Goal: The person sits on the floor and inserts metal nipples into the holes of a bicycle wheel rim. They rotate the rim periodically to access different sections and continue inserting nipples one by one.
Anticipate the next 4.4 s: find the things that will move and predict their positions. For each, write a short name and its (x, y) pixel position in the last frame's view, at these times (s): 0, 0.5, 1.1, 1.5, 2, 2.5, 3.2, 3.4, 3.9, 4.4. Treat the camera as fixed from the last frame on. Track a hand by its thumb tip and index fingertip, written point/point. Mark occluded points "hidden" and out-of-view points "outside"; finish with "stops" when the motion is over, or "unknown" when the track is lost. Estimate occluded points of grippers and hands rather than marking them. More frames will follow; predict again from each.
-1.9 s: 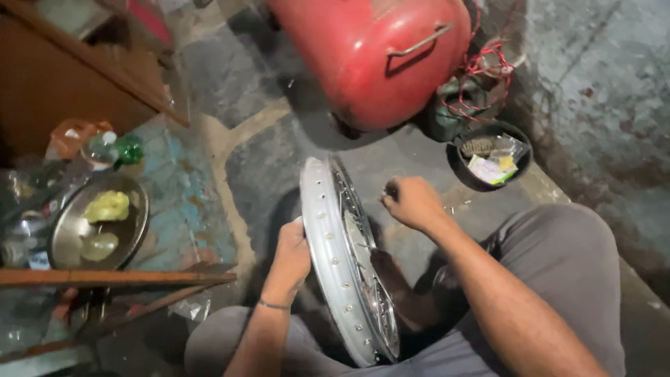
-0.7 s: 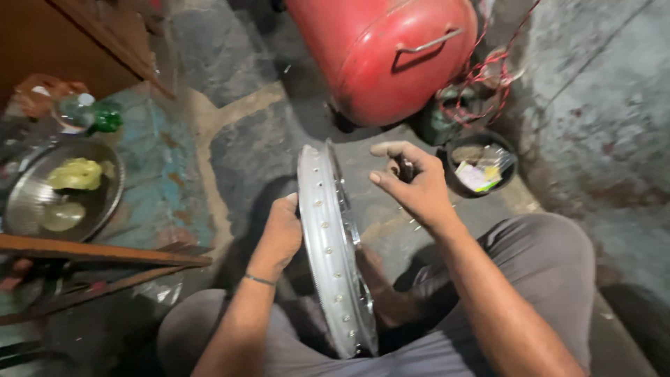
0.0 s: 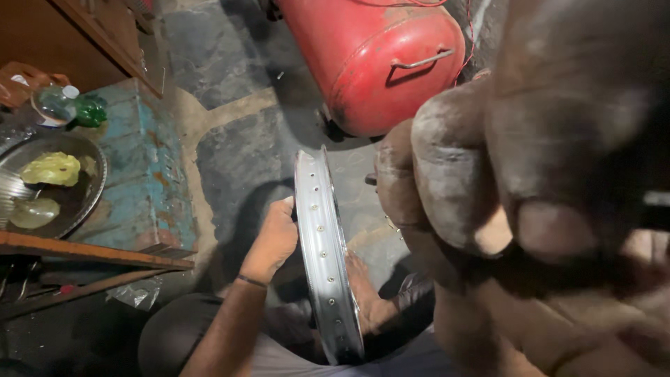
small dark metal hand tool: (586, 215) (507, 229) (493, 188) (393, 220) (379, 228) (370, 231) (364, 232) stops
left hand: (318, 218)/(323, 207) (311, 217)/(317, 203) (312, 219)/(319, 211) (310, 217)/(314, 205) (312, 215)/(316, 200) (312, 217)/(316, 201) (313, 217)/(317, 201) (309, 215)/(308, 192) (313, 214)/(312, 194) (316, 218)/(322, 200)
right hand: (390, 253)/(420, 58) (372, 283)/(414, 57) (389, 243)/(430, 56) (360, 222)/(368, 195) (358, 231)/(362, 219) (351, 234)/(358, 223) (354, 239)/(357, 226) (353, 241)/(355, 228) stops

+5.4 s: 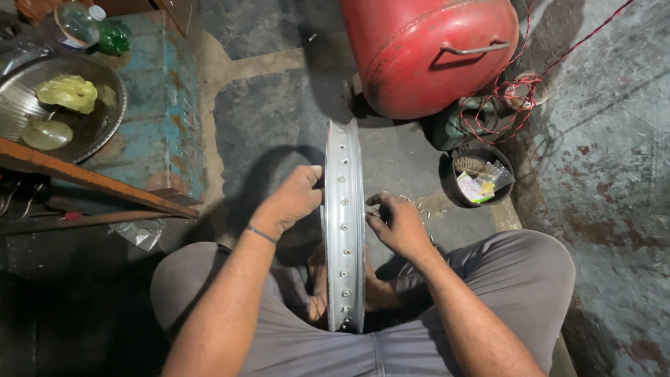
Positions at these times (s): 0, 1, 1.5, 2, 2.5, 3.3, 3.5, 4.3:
small dark metal hand tool: (379, 214) (358, 182) stops
right hand: (368, 216)/(371, 201) (341, 185)/(346, 171) (341, 184)/(347, 170) (342, 185)/(346, 170) (341, 184)/(345, 169) (341, 183)/(346, 170) stops

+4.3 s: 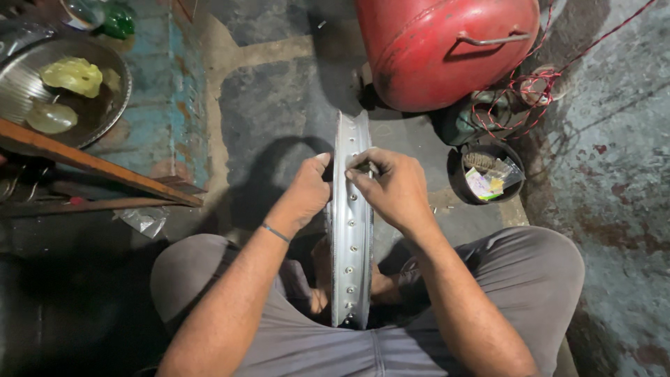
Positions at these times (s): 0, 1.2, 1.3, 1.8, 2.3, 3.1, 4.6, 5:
small dark metal hand tool: (366, 172) (367, 172) (369, 170) (406, 154) (403, 165) (398, 180) hidden (410, 199)
left hand: (347, 179)/(350, 169) (345, 182)/(349, 177) (345, 179)/(344, 169) (328, 168)/(326, 158) (355, 192)/(360, 191) (354, 185)/(363, 198) (358, 185)/(363, 191) (341, 196)/(355, 193)
right hand: (354, 174)/(355, 163) (354, 175)/(353, 164) (354, 175)/(352, 163) (375, 152)/(379, 148) (404, 201)/(412, 200) (395, 176)/(384, 186) (367, 161)/(357, 160) (430, 180)/(419, 183)

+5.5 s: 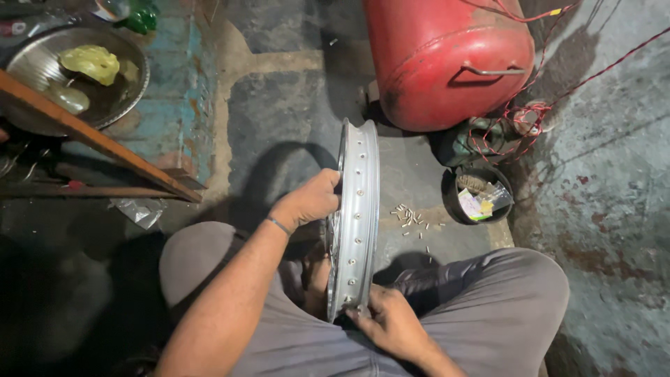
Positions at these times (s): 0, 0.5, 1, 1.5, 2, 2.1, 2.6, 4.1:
left hand: (346, 201)/(360, 192) (355, 186)/(361, 173) (350, 186)/(356, 172) (347, 186)/(351, 173) (345, 187)/(351, 167) (346, 185)/(351, 169) stops
right hand: (351, 315)/(353, 304) (353, 301)/(350, 293) stops

